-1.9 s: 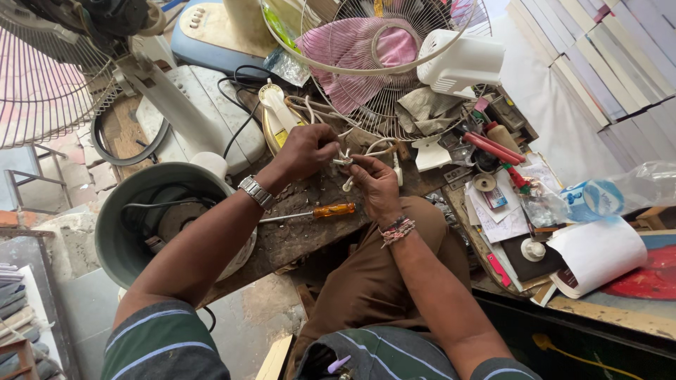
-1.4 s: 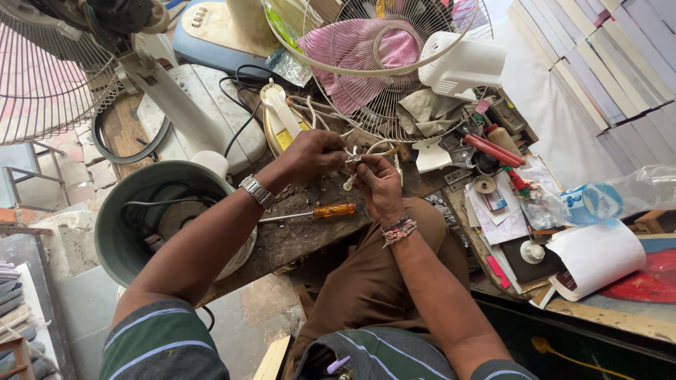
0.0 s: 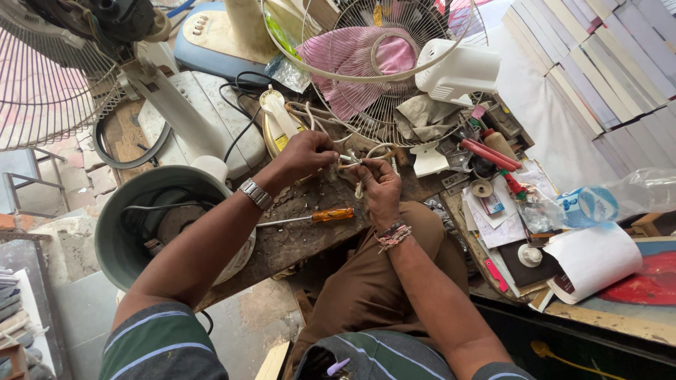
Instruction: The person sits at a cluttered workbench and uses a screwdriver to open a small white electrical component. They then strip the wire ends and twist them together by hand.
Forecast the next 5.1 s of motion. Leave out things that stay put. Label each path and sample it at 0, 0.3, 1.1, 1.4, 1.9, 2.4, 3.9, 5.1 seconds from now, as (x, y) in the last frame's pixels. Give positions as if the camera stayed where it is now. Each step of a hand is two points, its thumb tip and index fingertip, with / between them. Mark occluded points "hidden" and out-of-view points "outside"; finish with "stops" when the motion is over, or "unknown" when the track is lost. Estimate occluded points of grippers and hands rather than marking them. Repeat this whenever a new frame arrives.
left hand: (336, 155)/(334, 158) (337, 154)/(336, 158) (347, 166)/(347, 164) (345, 159)/(344, 158) (344, 164)/(344, 158) (344, 156)/(343, 155) (343, 179)/(341, 175) (344, 178)/(340, 178)
right hand: (362, 167)/(362, 162) (360, 167)/(360, 162) (359, 170)/(360, 163) (359, 168)/(359, 163) (353, 173)/(350, 163) (358, 170)/(356, 164) (346, 183)/(349, 180) (345, 184)/(348, 180)

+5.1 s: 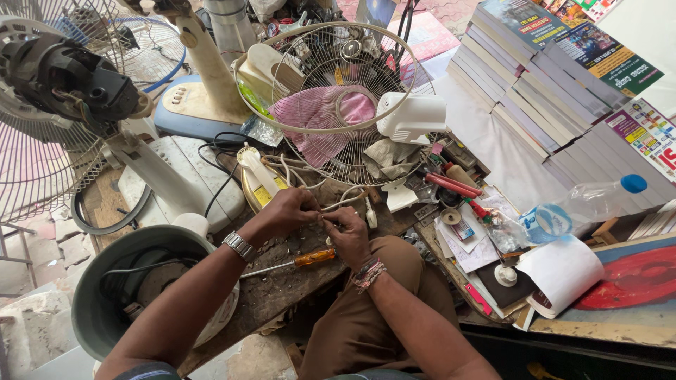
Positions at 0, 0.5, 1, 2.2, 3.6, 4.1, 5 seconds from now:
left hand: (318, 216)/(314, 216) (320, 215)/(316, 214) (320, 218)/(316, 216) (318, 210)/(314, 215) (316, 194)/(313, 205) (307, 195)/(306, 200) (319, 194)/(318, 196)
right hand: (320, 221)/(322, 217) (321, 221)/(322, 217) (322, 222)/(322, 218) (320, 220)/(321, 214) (323, 218)/(328, 221) (337, 206)/(337, 202) (330, 209)/(329, 204)

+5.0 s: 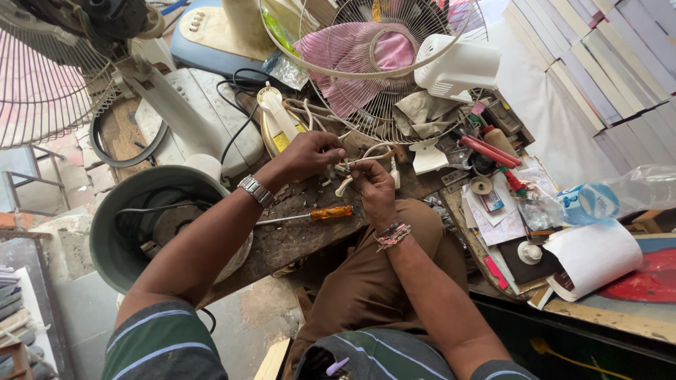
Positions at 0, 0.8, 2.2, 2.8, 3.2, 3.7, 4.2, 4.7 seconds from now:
left hand: (344, 154)/(343, 156) (345, 155)/(343, 156) (347, 157)/(349, 160) (353, 167)/(346, 168) (350, 168)/(343, 170) (349, 171)/(342, 172) (349, 173)/(342, 175) (351, 176)/(350, 172)

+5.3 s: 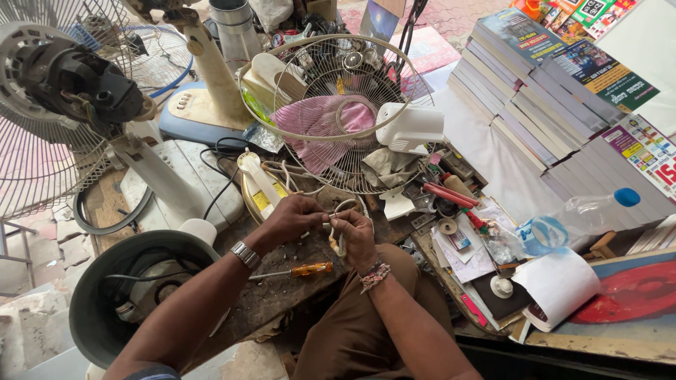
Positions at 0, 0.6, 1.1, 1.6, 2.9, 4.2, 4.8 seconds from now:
left hand: (326, 217)/(325, 222) (326, 213)/(323, 217) (325, 212)/(316, 214) (323, 206)/(319, 209) (320, 197)/(326, 194) (330, 212)/(325, 214) (329, 205)/(322, 217)
right hand: (335, 220)/(333, 220) (333, 218)/(330, 212) (332, 217)/(327, 221) (333, 217)/(328, 215) (342, 208)/(338, 207) (332, 216)/(330, 216) (328, 222)/(321, 225)

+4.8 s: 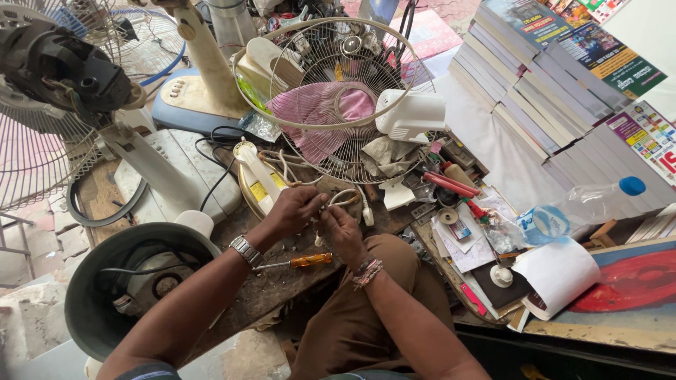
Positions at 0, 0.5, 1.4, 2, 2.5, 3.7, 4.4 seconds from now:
left hand: (325, 196)/(318, 209) (292, 169)/(298, 180) (313, 204)/(312, 198) (322, 200)/(318, 200) (323, 209)/(315, 207) (307, 222)/(311, 214) (315, 183)/(316, 184)
right hand: (324, 213)/(317, 216) (335, 218)/(321, 215) (344, 196)/(337, 193) (329, 207)/(326, 202) (328, 211)/(324, 209) (345, 198)/(342, 195) (329, 205)/(326, 197)

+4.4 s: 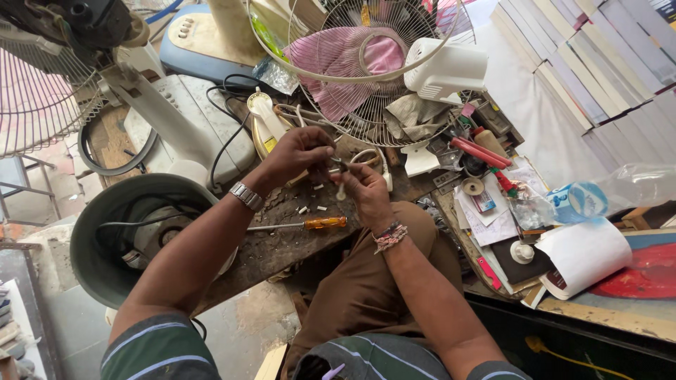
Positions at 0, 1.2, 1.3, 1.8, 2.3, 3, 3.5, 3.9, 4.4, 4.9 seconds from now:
white power cord with beige sleeve: (341, 165) (343, 175) (345, 178) (358, 173) (344, 155) (340, 169) (333, 140) (324, 141) (322, 147) (334, 151)
left hand: (332, 151)/(333, 152) (329, 166)/(331, 164) (333, 179)/(335, 179) (327, 145)/(331, 127) (339, 167)/(347, 144) (336, 170)/(339, 174) (322, 136)/(332, 131) (318, 131)/(330, 135) (320, 128)/(321, 138) (322, 145)/(326, 147)
right hand: (346, 175)/(343, 166) (340, 181)/(340, 176) (342, 179)/(342, 175) (352, 174)/(348, 170) (346, 149)/(345, 146) (346, 151)/(358, 157) (355, 152)/(348, 143) (332, 171)/(331, 163) (335, 172)/(333, 165) (355, 169)/(350, 163)

